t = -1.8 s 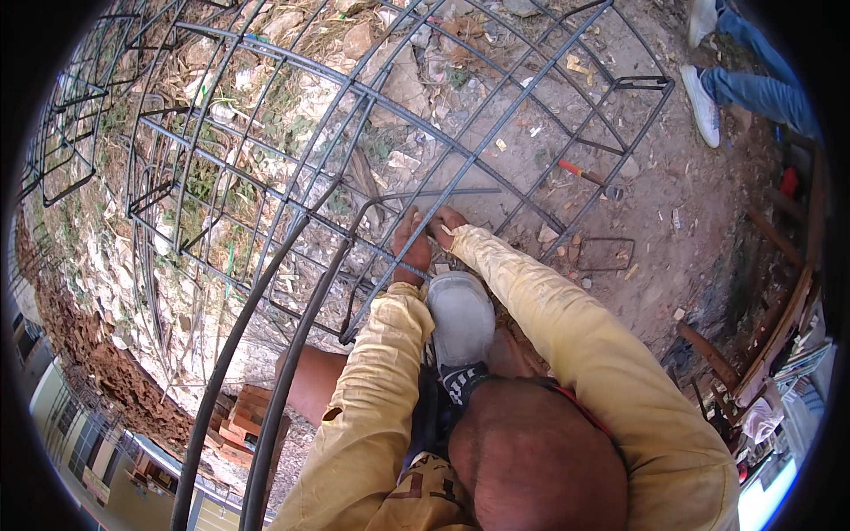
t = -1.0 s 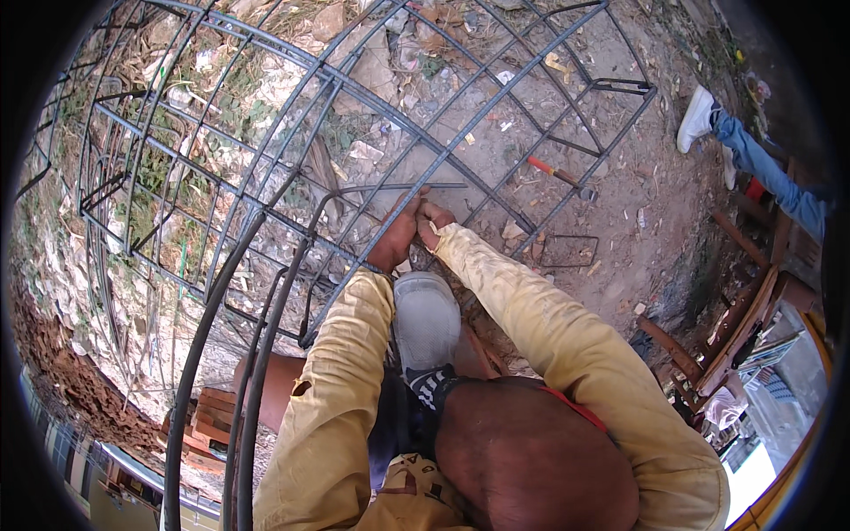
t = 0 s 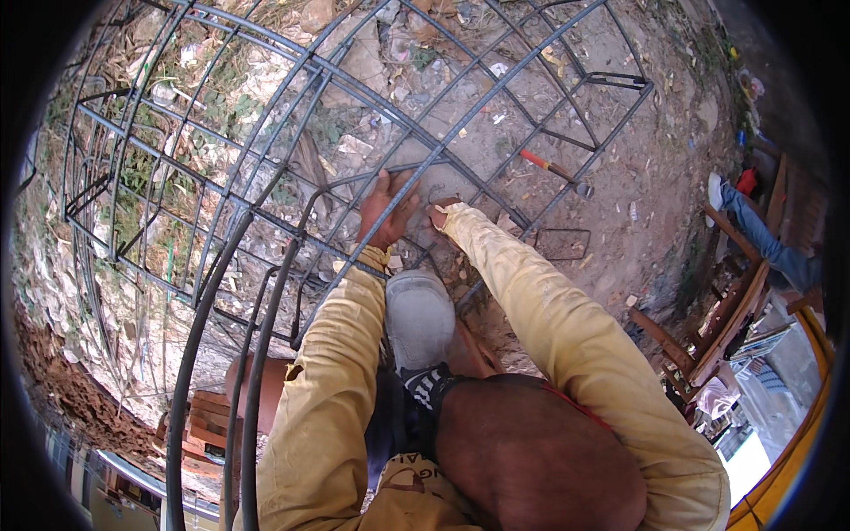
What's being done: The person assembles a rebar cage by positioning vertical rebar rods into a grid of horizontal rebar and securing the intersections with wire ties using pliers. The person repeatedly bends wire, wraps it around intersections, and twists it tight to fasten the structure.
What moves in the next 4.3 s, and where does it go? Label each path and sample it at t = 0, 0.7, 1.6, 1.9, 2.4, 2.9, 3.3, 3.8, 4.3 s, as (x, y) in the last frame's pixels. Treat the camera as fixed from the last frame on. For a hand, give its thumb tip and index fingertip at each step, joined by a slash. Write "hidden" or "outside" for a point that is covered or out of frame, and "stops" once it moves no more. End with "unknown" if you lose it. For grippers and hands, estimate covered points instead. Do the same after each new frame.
thin tie wire: hidden (422, 168) (439, 171) (440, 178) (445, 164) stops
left hand: (384, 172)/(404, 172) (359, 223)/(373, 213) (435, 205)/(430, 180) (448, 193)/(443, 174) (449, 169)/(448, 164) (441, 186)/(441, 178) (437, 186)/(436, 180) (454, 190)/(451, 176) (442, 179)/(439, 178)
right hand: (426, 207)/(425, 213) (422, 166)/(415, 167) (429, 176)/(435, 174) (436, 171)/(439, 178) (448, 152)/(456, 149) (448, 154)/(456, 152) (443, 154)/(454, 162) (447, 150)/(455, 158) (443, 155)/(448, 160)

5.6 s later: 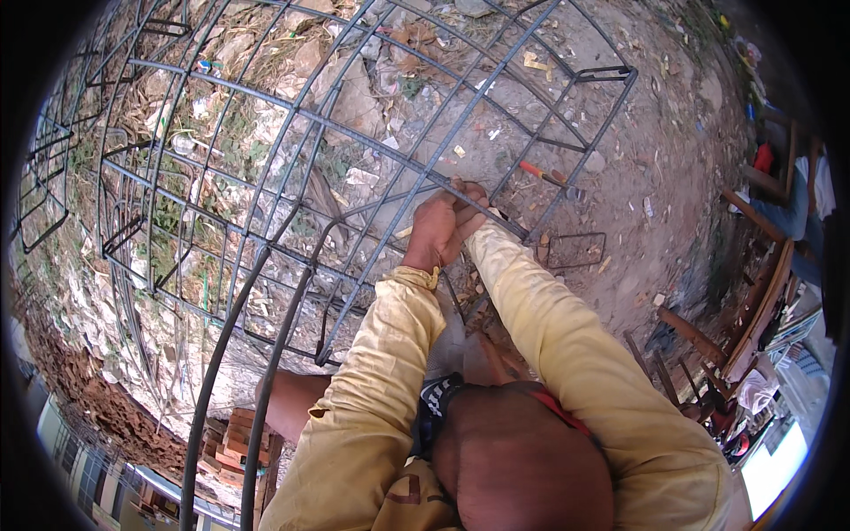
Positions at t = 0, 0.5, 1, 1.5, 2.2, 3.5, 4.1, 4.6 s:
red-handled pliers: (550, 178) (550, 178) (550, 178) (641, 188) (463, 278) (462, 236) (461, 236) (454, 236)
left hand: (455, 182)/(473, 189) (376, 341)/(380, 319) (289, 514)/(231, 483) unknown
right hand: (453, 183)/(449, 189) (452, 187)/(442, 190) (563, 193)/(580, 178) (642, 210)/(641, 197) (447, 269)/(442, 262) (452, 198)/(453, 191) (458, 217)/(457, 223) (452, 213)/(449, 229)

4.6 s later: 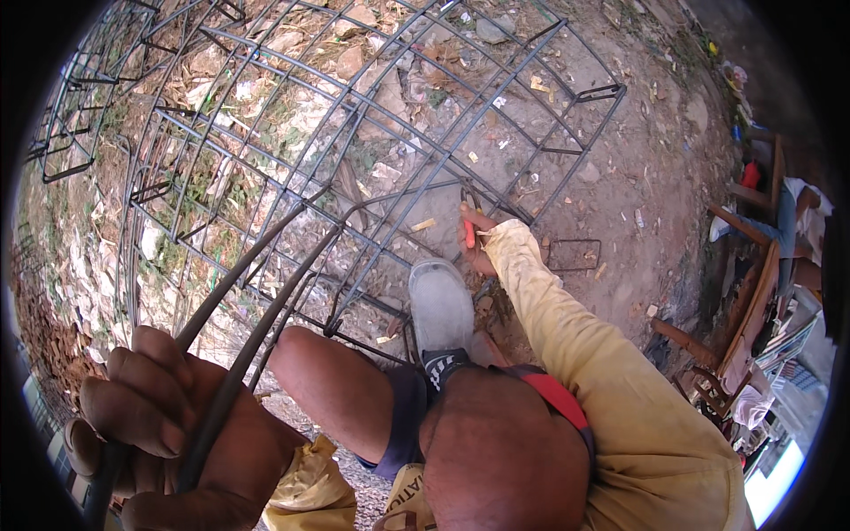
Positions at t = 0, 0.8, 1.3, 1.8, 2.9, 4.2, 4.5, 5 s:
red-handled pliers: (469, 224) (468, 224) (475, 223) (477, 229) (496, 218) hidden (480, 220) (479, 227)
left hand: outside/(119, 435) (128, 498)/(72, 373) (443, 187)/(455, 198) (452, 188)/(467, 192) (468, 209)/(459, 203) (483, 224)/(478, 223) (484, 198)/(485, 218) (484, 193)/(492, 206)
right hand: (467, 204)/(464, 218) (464, 213)/(458, 226) (472, 212)/(469, 221) (476, 215)/(475, 230) (493, 203)/(482, 213) (461, 255)/(473, 253) (472, 226)/(462, 231) (470, 215)/(469, 228)

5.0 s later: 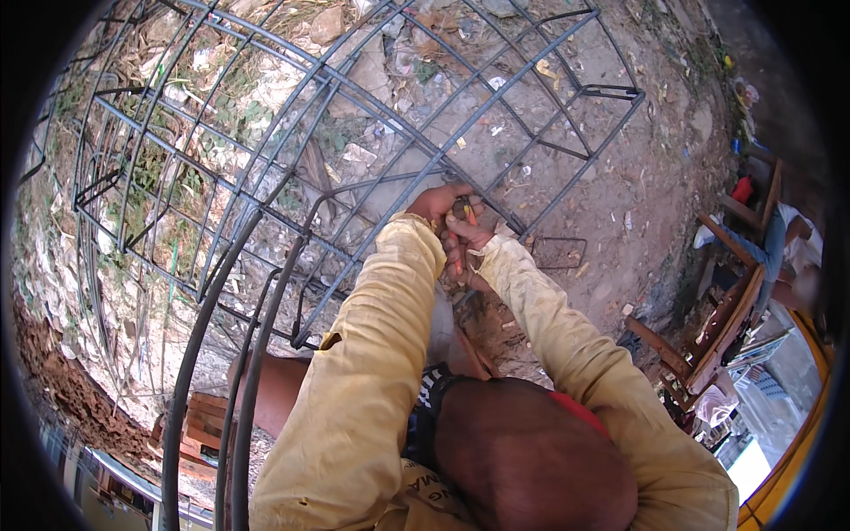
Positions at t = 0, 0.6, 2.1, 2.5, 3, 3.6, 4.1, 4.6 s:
red-handled pliers: (462, 226) hidden (454, 236) (469, 229) (462, 232) (492, 256) (546, 286) (497, 275)
thin tie wire: hidden hidden hidden hidden hidden (463, 214) (509, 282) (467, 276)
left hand: (470, 186)/(477, 200) (462, 200)/(447, 203) (467, 208)/(457, 208) (464, 192)/(452, 208) (457, 194)/(440, 194) (478, 227)/(482, 234) (511, 317)/(488, 301) (467, 315)/(443, 333)
right hand: (454, 215)/(452, 230) (429, 245)/(424, 245) (475, 218)/(442, 232) (470, 217)/(448, 223) (460, 219)/(437, 222) (516, 278)/(510, 282) (559, 298)/(563, 280) (531, 288)/(527, 267)

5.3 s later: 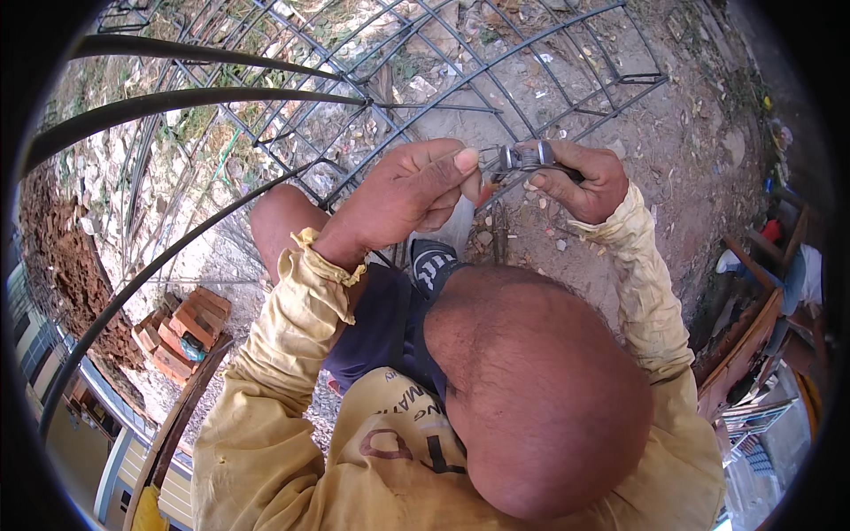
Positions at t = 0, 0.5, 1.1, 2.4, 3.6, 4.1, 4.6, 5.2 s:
red-handled pliers: (525, 162) (518, 186) (606, 111) hidden (559, 137) stops
thin tie wire: (487, 157) (391, 98) hidden hidden (471, 146) (445, 61) (455, 107) (453, 99)
left hand: (466, 151)/(465, 193) (382, 125)/(422, 157) (405, 211)/(430, 214) (334, 139)/(364, 123) (453, 134)/(449, 148) (439, 66)/(433, 72) (444, 118)/(446, 107) (457, 104)/(457, 105)
right hand: (532, 183)/(523, 151) (499, 214)/(503, 184) (620, 116)/(622, 113) (416, 152)/(410, 168) (482, 168)/(486, 170) (458, 150)/(458, 156) (454, 145)/(450, 145) (444, 157)/(444, 156)

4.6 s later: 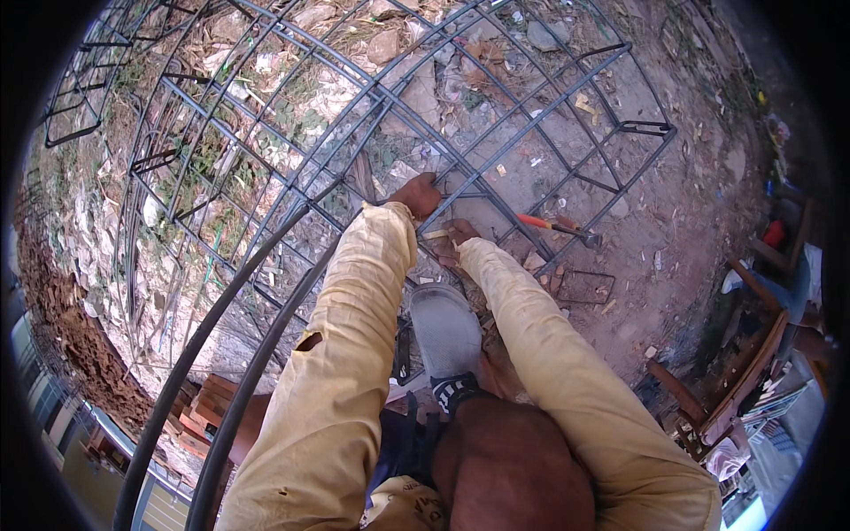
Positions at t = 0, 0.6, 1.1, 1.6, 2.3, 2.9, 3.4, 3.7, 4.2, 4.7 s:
thin tie wire: (444, 183) (442, 178) (442, 173) (432, 183) (416, 205) stops
left hand: (434, 200)/(434, 183) (446, 185)/(446, 182) (446, 190)/(438, 173) (429, 189)/(419, 185) (412, 211)/(409, 208) (389, 211)/(389, 208) (393, 205)/(390, 197) (389, 208)/(385, 202) (393, 203)/(389, 205) (399, 200)/(392, 202)
right hand: (447, 227)/(442, 225) (437, 237)/(437, 233) (453, 231)/(452, 222) (436, 217)/(437, 209) (415, 214)/(413, 215) (414, 195)/(416, 205) (415, 194)/(421, 212) (412, 202)/(423, 218) stops

